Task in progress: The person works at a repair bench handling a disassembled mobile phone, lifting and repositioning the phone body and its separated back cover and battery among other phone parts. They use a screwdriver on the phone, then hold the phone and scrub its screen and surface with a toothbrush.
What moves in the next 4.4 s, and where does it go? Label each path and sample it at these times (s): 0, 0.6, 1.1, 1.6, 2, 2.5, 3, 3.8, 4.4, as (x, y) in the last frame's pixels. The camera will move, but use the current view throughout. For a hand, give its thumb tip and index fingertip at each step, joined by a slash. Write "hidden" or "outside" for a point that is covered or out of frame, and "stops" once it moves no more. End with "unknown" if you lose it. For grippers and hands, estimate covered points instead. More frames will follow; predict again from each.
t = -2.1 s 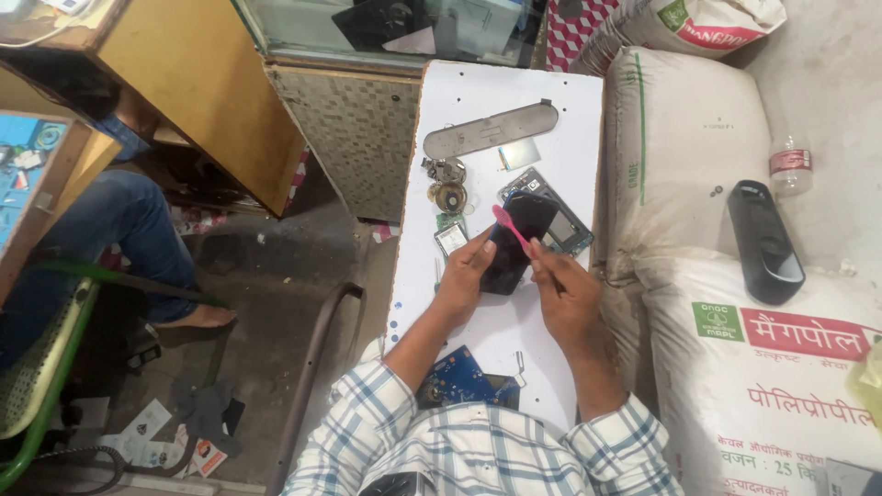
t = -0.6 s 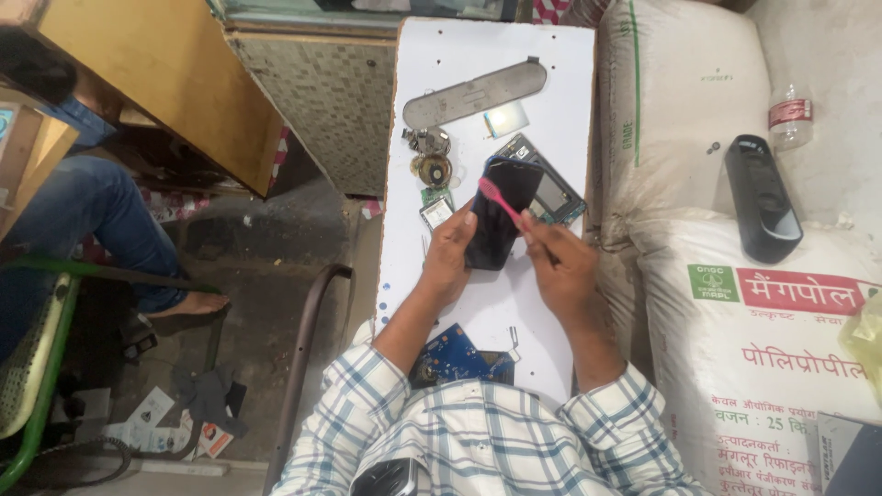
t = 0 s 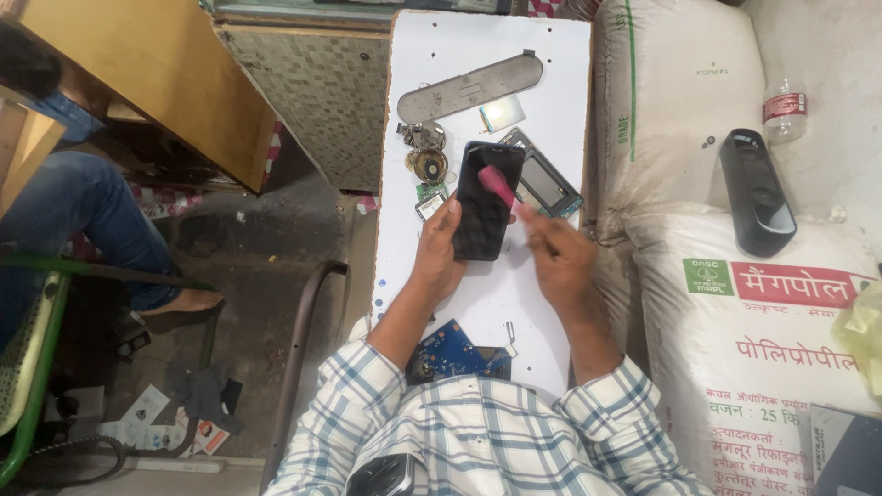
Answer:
pink toothbrush: (517, 205) (521, 202) (499, 226) (523, 227) (510, 240) (493, 252) (495, 259) (500, 231) (503, 220)
left hand: (453, 199)/(488, 186) (450, 201)/(483, 183) (441, 198)/(477, 181) (439, 198)/(478, 183) (437, 199)/(475, 183) (434, 200)/(470, 184) (435, 202)/(468, 184) (450, 198)/(478, 196) (454, 197)/(483, 190)
right hand: (527, 227)/(526, 204) (528, 227)/(527, 206) (516, 240)/(516, 223) (531, 243)/(533, 232) (521, 255)/(524, 247) (511, 261)/(517, 256) (510, 266)/(514, 258) (513, 241)/(518, 231) (510, 232)/(515, 222)

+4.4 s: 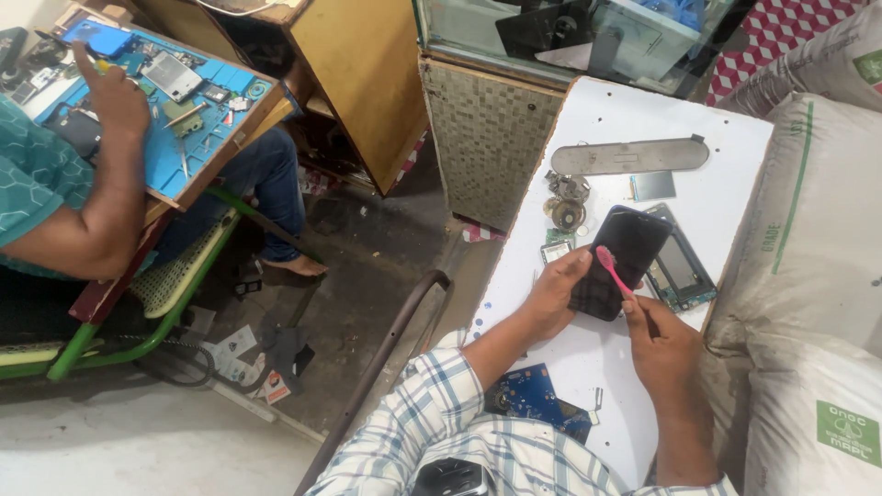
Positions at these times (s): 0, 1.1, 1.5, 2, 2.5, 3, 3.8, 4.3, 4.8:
pink toothbrush: (624, 289) (646, 279) (649, 278) (641, 282) (631, 282) (623, 286) (633, 285) (630, 285) (638, 282)
right hand: (629, 303)/(636, 295) (648, 296)/(648, 290) (648, 295)/(646, 294) (639, 298)/(643, 292) (636, 298)/(640, 293) (628, 302)/(631, 297) (637, 299)/(638, 294) stops

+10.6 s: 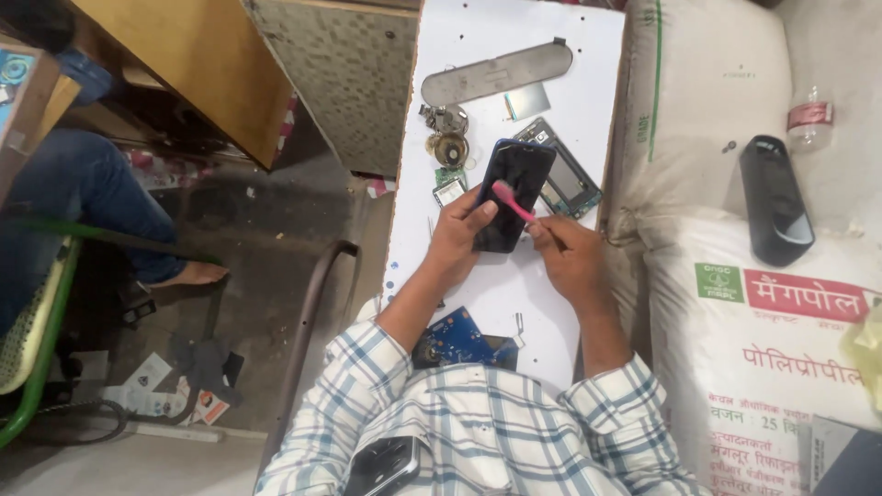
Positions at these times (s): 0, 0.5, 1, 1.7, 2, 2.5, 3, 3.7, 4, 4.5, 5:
black smartphone: (511, 196) (510, 198) (510, 200) (528, 205) (542, 197) (547, 204) (533, 202) (542, 190) (545, 191) (535, 202) (543, 201)
pink toothbrush: (528, 216) (544, 204) (546, 201) (537, 210) (559, 197) (581, 198) (570, 196) (575, 183) (577, 185) (570, 191) (588, 178)
left hand: (493, 203)/(508, 185) (477, 192)/(507, 186) (476, 193)/(503, 182) (506, 206)/(518, 193) (522, 203)/(529, 181) (533, 211)/(519, 161) (506, 219)/(499, 177) (526, 201)/(516, 156) (530, 198)/(525, 156) (521, 204)/(522, 176) (525, 210)/(523, 180)
right hand: (539, 225)/(538, 224) (545, 217)/(535, 224) (546, 217)/(537, 218) (521, 221)/(526, 212) (532, 212)/(533, 204) (555, 206)/(552, 211) (550, 210)/(555, 229) (551, 197)/(551, 204) (552, 200)/(550, 200) (550, 208)/(546, 206) (562, 205)/(557, 199)

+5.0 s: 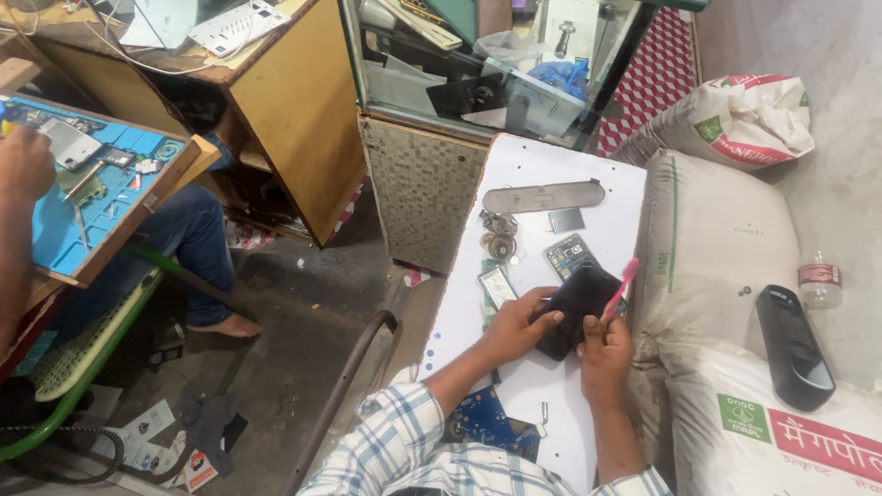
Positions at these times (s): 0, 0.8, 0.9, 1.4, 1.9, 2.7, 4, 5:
black smartphone: (575, 311) (570, 295) (570, 296) (567, 293) stops
pink toothbrush: (616, 298) (615, 298) (596, 297) (596, 294) (575, 294) (584, 292) (576, 293) (584, 291)
right hand: (592, 317)/(587, 312) (605, 317)/(593, 299) (593, 319)/(592, 297) stops

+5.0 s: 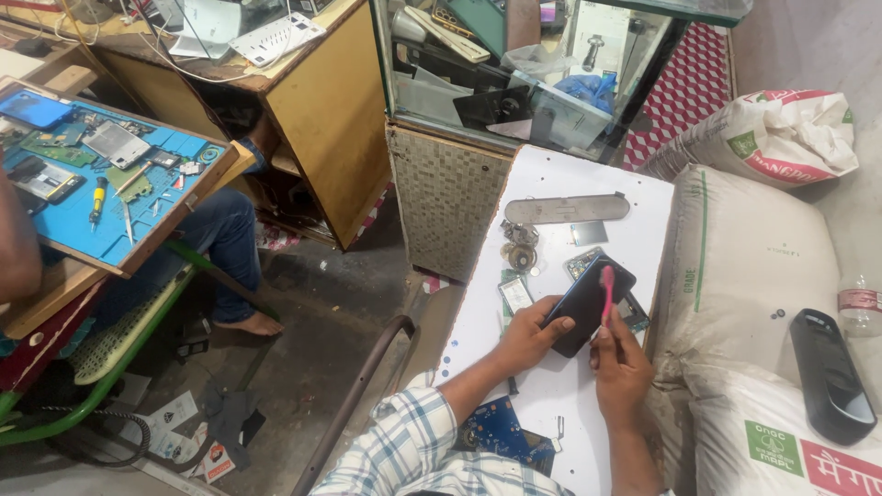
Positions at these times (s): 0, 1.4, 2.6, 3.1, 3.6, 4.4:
black smartphone: (586, 304) (586, 310) (570, 291) (562, 289) (559, 286) (567, 288)
pink toothbrush: (606, 307) (623, 312) (592, 335) (586, 357) (602, 349) (605, 334)
left hand: (572, 319)/(572, 303) (570, 322)/(571, 308) (520, 323)/(552, 294) (515, 313)/(545, 290) (519, 310)/(547, 290) (525, 310)/(556, 292)
right hand: (602, 334)/(610, 309) (611, 338)/(617, 315) (596, 360)/(592, 336) (588, 370)/(588, 357) (609, 375)/(608, 361) (606, 361)/(607, 349)

